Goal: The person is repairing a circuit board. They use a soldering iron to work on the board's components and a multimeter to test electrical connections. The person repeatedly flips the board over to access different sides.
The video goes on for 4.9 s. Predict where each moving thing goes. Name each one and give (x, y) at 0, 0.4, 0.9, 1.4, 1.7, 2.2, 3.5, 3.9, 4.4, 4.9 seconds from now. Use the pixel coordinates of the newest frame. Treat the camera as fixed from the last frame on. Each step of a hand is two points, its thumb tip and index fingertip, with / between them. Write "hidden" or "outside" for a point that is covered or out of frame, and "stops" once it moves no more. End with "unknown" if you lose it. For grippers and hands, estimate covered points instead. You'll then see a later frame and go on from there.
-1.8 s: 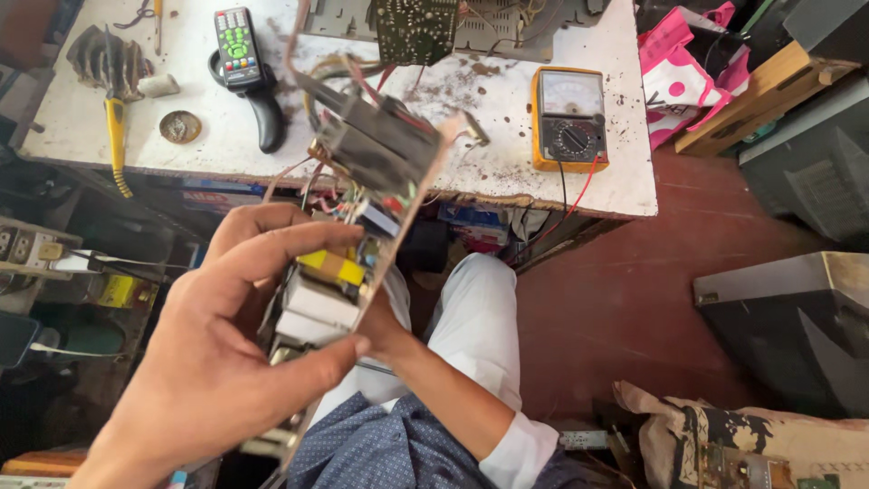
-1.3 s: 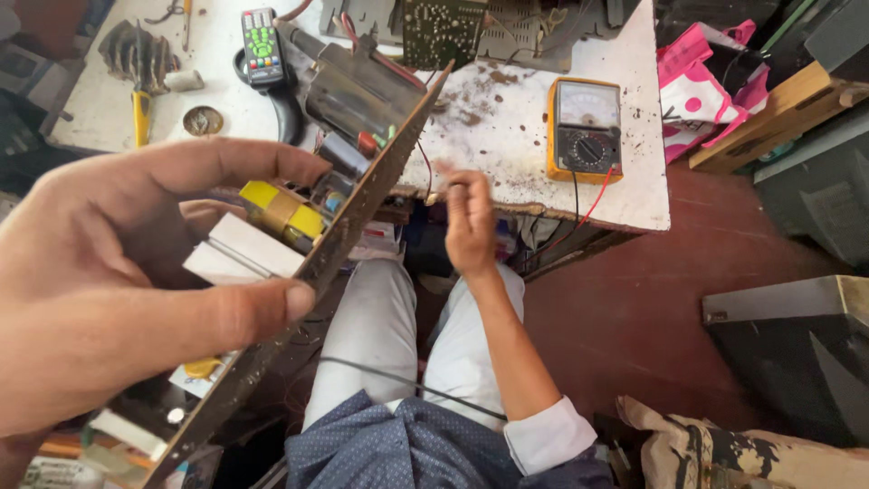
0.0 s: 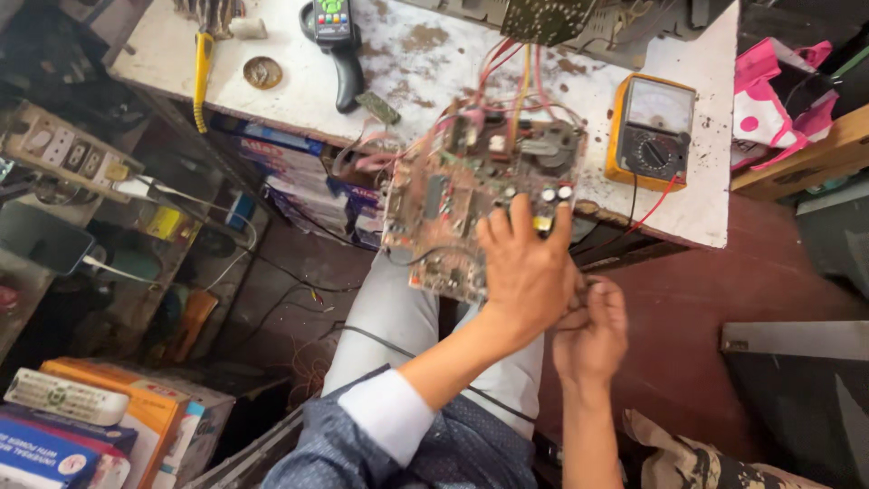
large circuit board: (482, 197) (489, 160) (490, 162) (483, 188) (479, 194) (483, 192) (485, 189) (483, 186) stops
tiny electronic component: hidden (621, 276) (600, 278) (579, 280) (574, 276) hidden (474, 259) (472, 258) (481, 257) (465, 262)
black power cord: (441, 251) (441, 251) (441, 251) (454, 230) (453, 235) (457, 236) (458, 272) (458, 271) (455, 270) (451, 268)
left hand: (564, 255)/(565, 201) (571, 185)/(562, 169) (572, 206)/(584, 158) (431, 262)/(402, 238) (429, 264)/(407, 239) (414, 260)/(403, 251) (428, 263)/(436, 254) (427, 262)/(435, 253) (425, 262)/(432, 251) (439, 275)/(428, 253)
right hand: (601, 285)/(592, 276) (626, 279)/(622, 271) (600, 287)/(597, 280) (582, 288)/(581, 281) (577, 282)/(578, 276) (561, 290)/(555, 286) (486, 268)/(481, 255) (481, 266)/(481, 251) (490, 263)/(483, 258) (474, 272)/(472, 260)

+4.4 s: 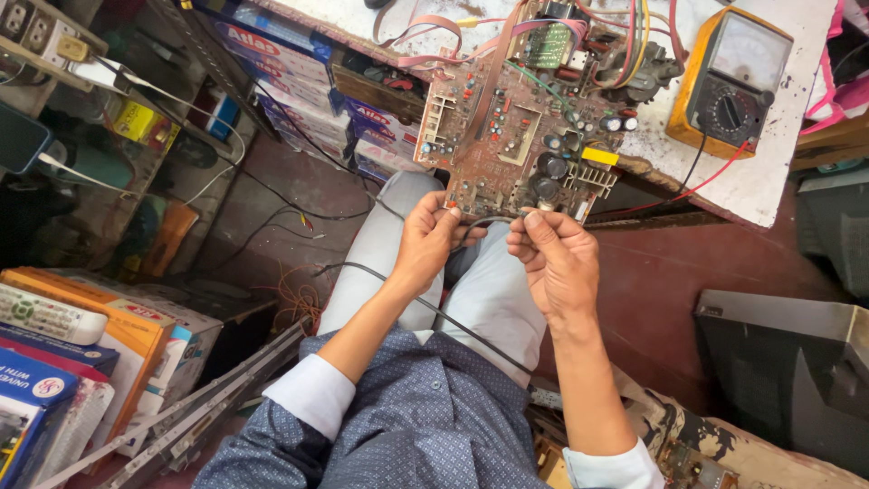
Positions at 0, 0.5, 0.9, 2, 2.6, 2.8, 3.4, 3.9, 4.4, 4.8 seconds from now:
large circuit board: (530, 125) (531, 122) (533, 120) (528, 105) stops
tiny electronic component: (525, 211) (506, 214) (513, 211) (485, 173) (487, 166) stops
left hand: (456, 206)/(464, 194) (471, 223)/(461, 196) (463, 209)/(449, 185) (460, 191)/(463, 177) stops
right hand: (535, 219)/(527, 212) (516, 226)/(514, 213) (521, 218)/(521, 207) (496, 180)/(491, 172) (496, 169)/(491, 161) (495, 168)/(493, 161) (491, 171)/(487, 165) stops

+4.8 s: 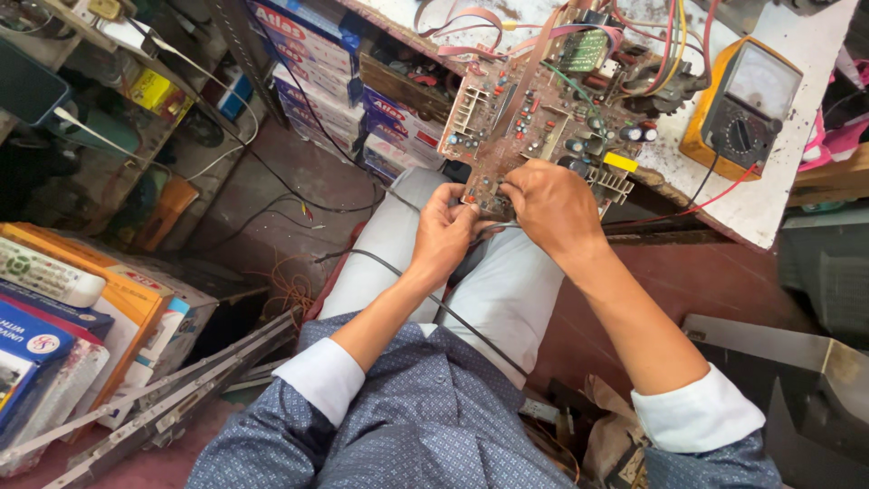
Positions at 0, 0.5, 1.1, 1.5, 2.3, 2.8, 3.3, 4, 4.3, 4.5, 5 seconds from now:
large circuit board: (546, 122) (547, 123) (548, 138) (544, 141) (541, 143) (545, 158) (600, 221) (568, 77) (570, 63) stops
black power cord: (500, 224) (506, 223) (516, 227) (518, 231) (513, 235) (500, 252) (474, 278) (507, 225) (434, 180) (516, 207) (514, 207)
left hand: (478, 203)/(478, 191) (476, 207)/(476, 192) (494, 232)/(481, 195) (502, 236)/(493, 197) (488, 234)/(491, 198) (462, 238)/(473, 193) (457, 274)/(468, 233) (521, 212)/(525, 197) (542, 175)/(554, 155) (542, 180)/(551, 154) (547, 182)/(552, 160)
right hand: (504, 187)/(508, 188) (539, 191)/(534, 182) (588, 232)/(591, 226) (584, 233)/(588, 229) (586, 235)/(582, 232) (577, 264)/(579, 267) (566, 326)/(582, 318) (412, 146)/(432, 137) (540, 204)/(544, 190) (612, 234)/(615, 225) (591, 236)/(595, 228)

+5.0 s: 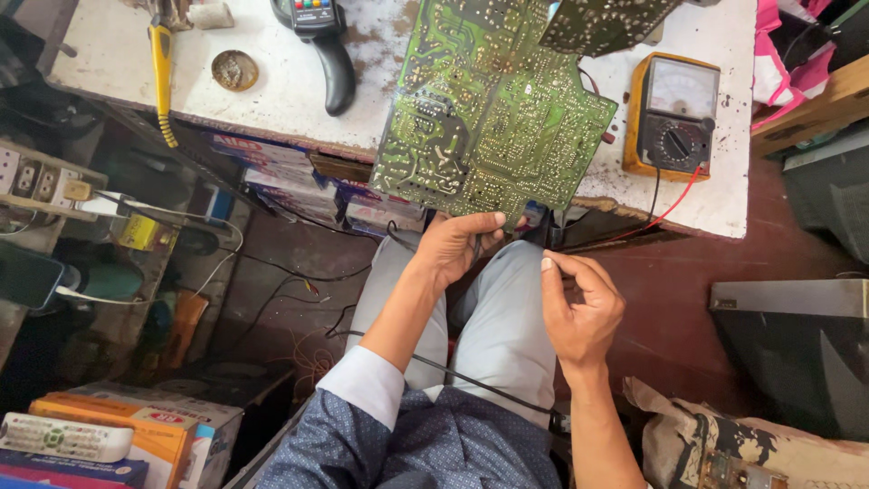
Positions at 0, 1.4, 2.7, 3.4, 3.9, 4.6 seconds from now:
large circuit board: (489, 111) (486, 108) (491, 109) (498, 110) (500, 106) (514, 100)
right hand: (548, 262)/(551, 253) (539, 259)/(540, 248) (542, 237)/(545, 223) (515, 217)/(508, 195) (513, 215)/(506, 202) (382, 111)/(370, 11)

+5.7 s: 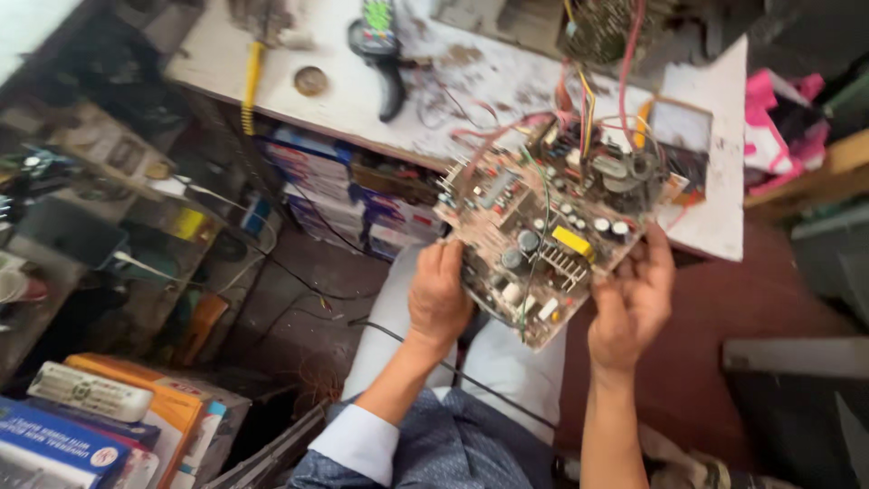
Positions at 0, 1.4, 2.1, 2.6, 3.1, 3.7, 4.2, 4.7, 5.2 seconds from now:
large circuit board: (546, 224) (513, 186) (509, 191) stops
left hand: (460, 275)/(458, 239) (473, 287)/(418, 208) (456, 259)/(424, 211) stops
right hand: (602, 276)/(647, 226) (468, 218)/(467, 210) (460, 214)/(462, 210) (462, 215)/(463, 210) (466, 216)/(465, 209) (471, 224)/(474, 220) stops

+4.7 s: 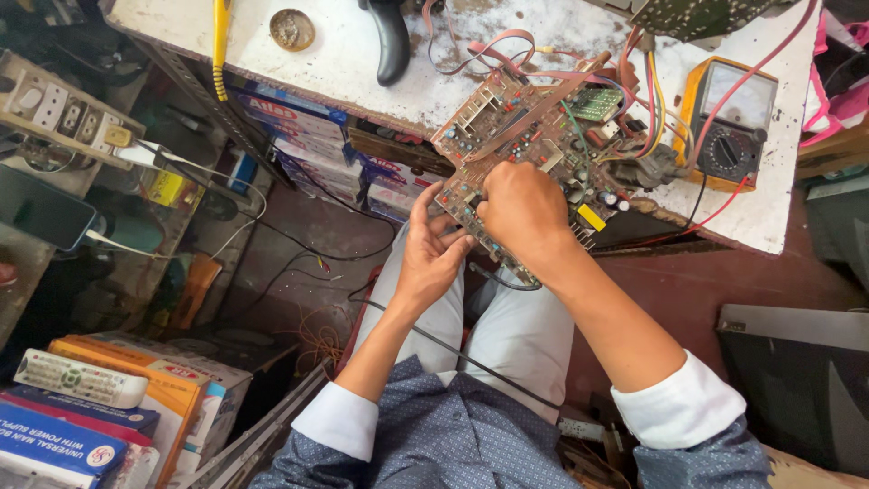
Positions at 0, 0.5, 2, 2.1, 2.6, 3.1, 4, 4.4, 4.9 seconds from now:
tiny electronic component: hidden hidden (502, 249) (504, 253) (500, 245) (503, 244) (496, 255) (487, 261) (492, 205)
left hand: (469, 239)/(440, 183) (469, 239)/(439, 182) (491, 254)/(493, 244) (493, 255)/(495, 247) (490, 251)/(491, 244) (483, 249)/(494, 240) (485, 256)/(491, 256) (469, 257)/(475, 264) (450, 230)/(440, 216)
right hand: (483, 209)/(492, 200) (486, 204)/(488, 198) (513, 260)/(510, 244) (512, 259)/(516, 245) (508, 253)/(513, 245) (516, 253)/(514, 241) (507, 268)/(510, 254) (495, 270)/(497, 256) (496, 217)/(498, 207)

